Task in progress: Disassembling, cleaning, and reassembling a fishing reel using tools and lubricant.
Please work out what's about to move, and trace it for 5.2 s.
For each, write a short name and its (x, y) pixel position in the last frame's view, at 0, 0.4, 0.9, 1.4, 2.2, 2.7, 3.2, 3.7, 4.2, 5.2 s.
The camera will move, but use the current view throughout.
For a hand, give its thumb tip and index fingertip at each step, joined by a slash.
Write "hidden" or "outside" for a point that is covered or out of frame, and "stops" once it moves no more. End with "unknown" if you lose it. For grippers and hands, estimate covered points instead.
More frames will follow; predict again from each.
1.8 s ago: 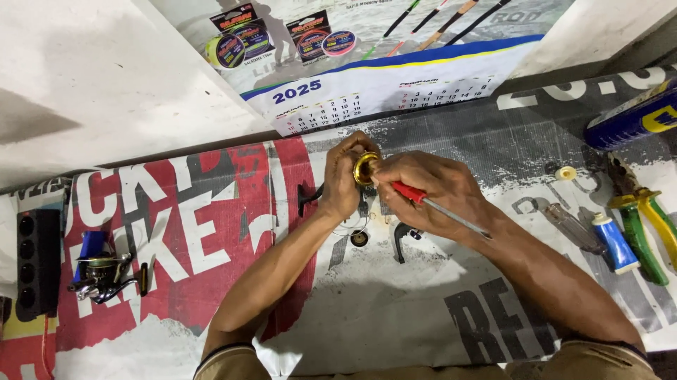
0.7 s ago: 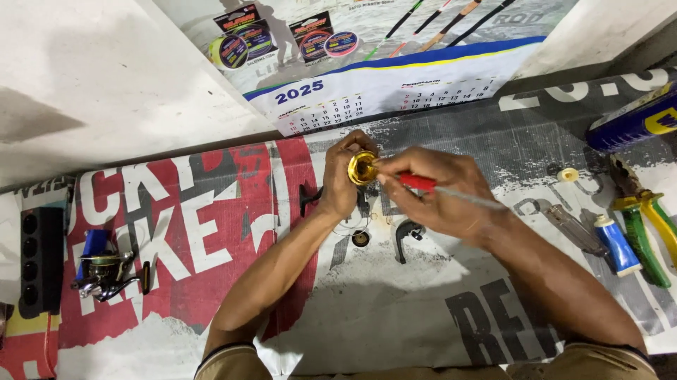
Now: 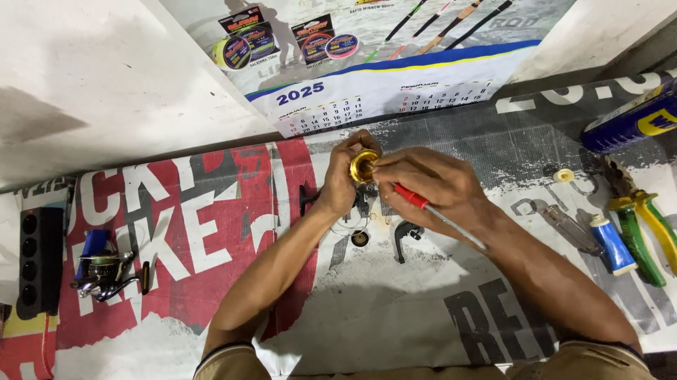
gold fishing reel spool: (365, 167) (368, 167) (367, 169) (340, 154) (331, 151) (341, 151) (358, 159) (344, 161) (350, 160) (336, 155)
red-handled screwdriver: (416, 199) (418, 193) (416, 196) (463, 141) (397, 167) (424, 153) (398, 190) (403, 157) (406, 178) (402, 143)
stained white cleaning rag: hidden hidden hidden (352, 173) (358, 155) (381, 146) (370, 171) (365, 169) (371, 163) (377, 158)
left hand: (361, 148)/(376, 162) (360, 149)/(377, 164) (362, 149)/(379, 164) (334, 140)/(358, 151) (321, 134)/(347, 145) (333, 132)/(351, 146) (361, 142)/(371, 156) (343, 147)/(357, 149) (337, 141)/(354, 147) (322, 137)/(340, 138)
right hand: (386, 177)/(377, 179) (389, 179)/(385, 177) (389, 181)/(387, 185) (420, 150)/(414, 148) (367, 160)/(368, 131) (397, 151)/(395, 135) (383, 170)/(374, 168) (370, 174)/(378, 163) (382, 169)/(384, 161) (378, 162)/(383, 152)

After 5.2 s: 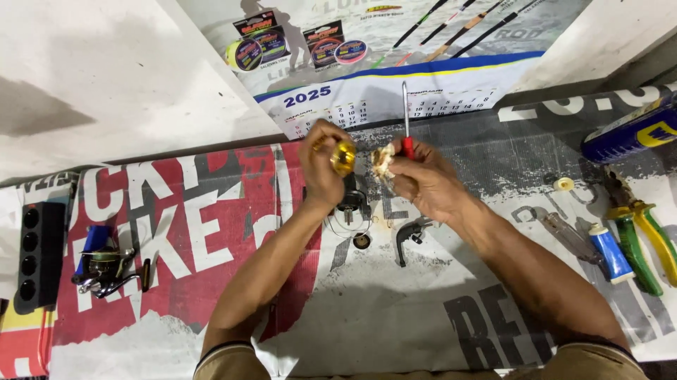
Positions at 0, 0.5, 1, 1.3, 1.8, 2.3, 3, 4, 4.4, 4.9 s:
gold fishing reel spool: (343, 157) (362, 160) (360, 157) (357, 163) (353, 162) (343, 174) (335, 168) (337, 160) (338, 157) (340, 167)
red-handled screwdriver: (407, 147) (434, 164) (399, 197) (396, 195) (408, 158) (402, 162) (391, 192) (443, 170) (441, 167) (402, 198)
stained white cleaning rag: (383, 161) (388, 158) (368, 169) (374, 180) (370, 165) (386, 146) (349, 188) hidden hidden hidden
left hand: (329, 139)/(346, 140) (354, 145)/(372, 151) (349, 138)/(366, 146) (357, 145)/(368, 151) (343, 144)/(359, 150) (332, 151)/(356, 163) (327, 146)/(349, 157) (335, 139)/(362, 151) (334, 137)/(359, 149) (333, 154)/(351, 154)
right hand: (384, 165)/(389, 155) (393, 167)/(408, 158) (389, 178)/(374, 165) (388, 181)/(371, 172) (379, 169)/(374, 165) (365, 171)/(371, 158) (365, 196)/(365, 173) (426, 156)/(390, 155) (466, 141)/(406, 147) (378, 196)/(371, 186)

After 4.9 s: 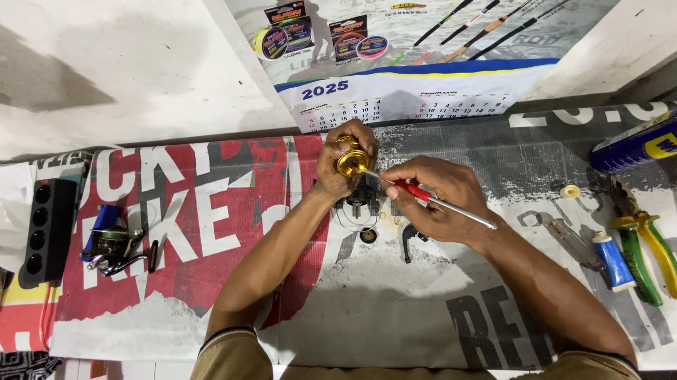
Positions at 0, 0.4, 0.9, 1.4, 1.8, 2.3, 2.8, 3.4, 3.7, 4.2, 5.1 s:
gold fishing reel spool: (352, 160) (355, 160) (353, 155) (350, 151) (350, 152) (350, 149) (349, 144) (352, 144) (357, 146) (353, 143) (355, 149)
red-handled screwdriver: (415, 191) (416, 193) (410, 194) (404, 201) (402, 202) (398, 203) (403, 190) (416, 183) (413, 182) (420, 176) (409, 194)
left hand: (347, 147)/(364, 149) (351, 140)/(368, 150) (347, 135)/(368, 147) (346, 130)/(367, 144) (345, 127)/(362, 142) (342, 122)/(363, 139) (334, 118)/(367, 134) (346, 123)/(368, 135) (350, 125)/(373, 137) (345, 123)/(367, 134) (353, 130)/(369, 136)
right hand: (391, 188)/(385, 177) (397, 185)/(384, 182) (393, 183)/(381, 179) (387, 189)/(371, 177) (382, 191)/(370, 180) (377, 193)/(362, 183) (382, 198)/(378, 170) (397, 176)/(384, 161) (394, 176)/(384, 159) (406, 169)/(395, 148) (392, 184)/(379, 171)

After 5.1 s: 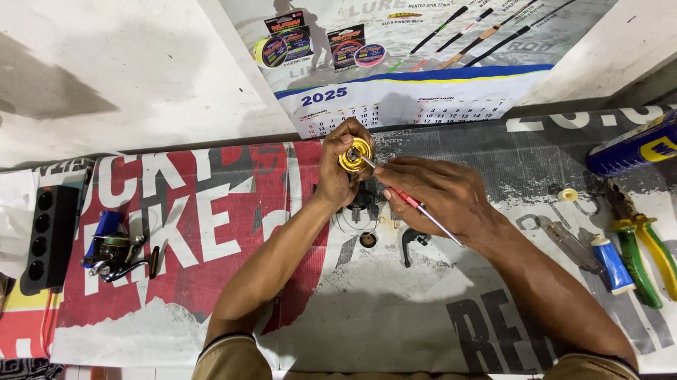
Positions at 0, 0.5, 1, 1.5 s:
red-handled screwdriver: (407, 197) (403, 195) (410, 187) (424, 177)
right hand: (391, 188)/(378, 176) (395, 186)/(380, 175) (396, 180)/(383, 166) (403, 178)/(389, 159)

